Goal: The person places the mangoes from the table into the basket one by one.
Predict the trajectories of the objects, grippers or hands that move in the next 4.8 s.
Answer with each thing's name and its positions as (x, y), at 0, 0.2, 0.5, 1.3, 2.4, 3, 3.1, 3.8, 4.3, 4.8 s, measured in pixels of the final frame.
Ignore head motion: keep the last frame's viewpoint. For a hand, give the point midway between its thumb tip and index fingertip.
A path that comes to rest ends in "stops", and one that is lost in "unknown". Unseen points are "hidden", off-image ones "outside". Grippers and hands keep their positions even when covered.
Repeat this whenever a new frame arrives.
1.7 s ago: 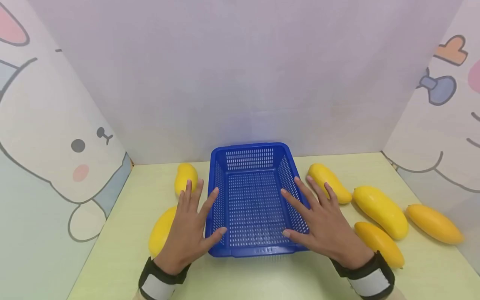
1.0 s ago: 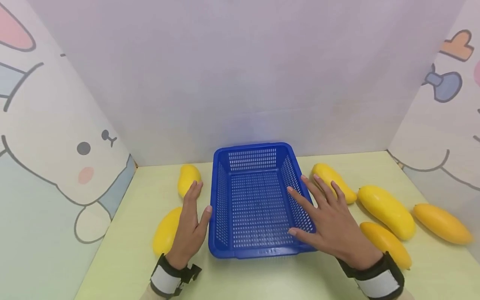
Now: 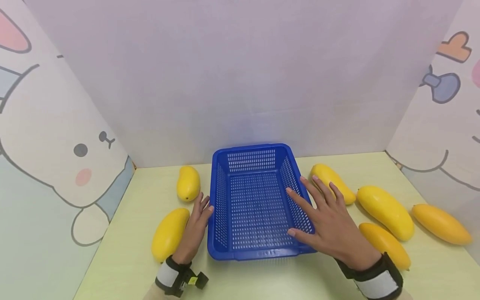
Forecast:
left hand: (211, 197) (215, 200) (220, 204) stops

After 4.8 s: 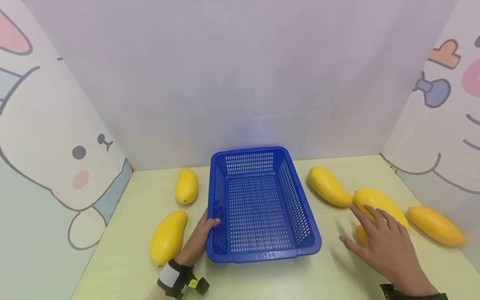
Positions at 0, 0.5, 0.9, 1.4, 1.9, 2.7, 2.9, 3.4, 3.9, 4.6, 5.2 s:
small orange-yellow mango: (363, 236) (363, 236) (363, 236) (363, 236) (363, 236) (368, 239) (368, 239) (366, 238) (361, 228) (351, 216) (340, 208)
right hand: (346, 222) (348, 226) (349, 228) (349, 230) (355, 233) (360, 234) (360, 234) (358, 234) (354, 224) (346, 212) (337, 203)

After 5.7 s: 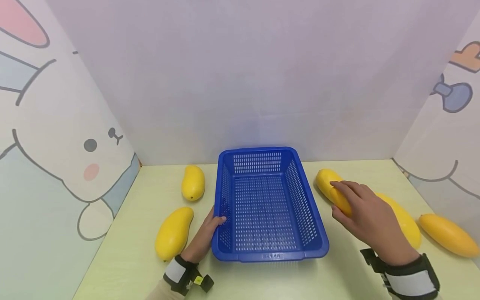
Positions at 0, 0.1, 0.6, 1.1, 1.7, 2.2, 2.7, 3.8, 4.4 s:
small orange-yellow mango: (343, 202) (343, 201) (332, 192) (326, 188) (312, 179) (294, 173) (274, 175) (253, 179) (245, 180)
right hand: (335, 197) (334, 195) (327, 188) (317, 181) (305, 174) (286, 170) (268, 172) (250, 178) (242, 180)

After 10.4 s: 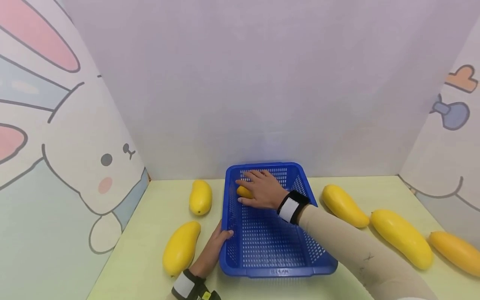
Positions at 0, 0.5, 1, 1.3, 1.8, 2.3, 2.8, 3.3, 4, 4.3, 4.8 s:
right hand: (241, 190) (245, 191) (251, 190) (255, 189) (257, 190) (265, 187) (278, 186) (289, 187) (300, 192) (303, 194) (304, 198)

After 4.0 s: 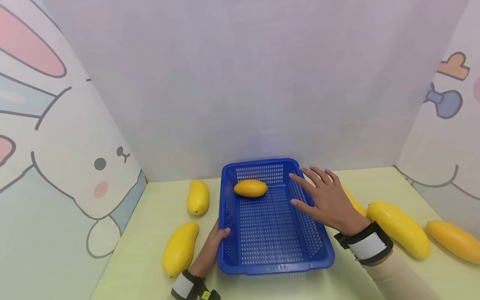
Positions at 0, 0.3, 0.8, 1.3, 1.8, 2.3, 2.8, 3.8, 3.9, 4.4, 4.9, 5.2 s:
right hand: (295, 188) (298, 190) (299, 194) (302, 197) (304, 198) (308, 195) (311, 193) (334, 189) (337, 189) (351, 190) (369, 188) (376, 187)

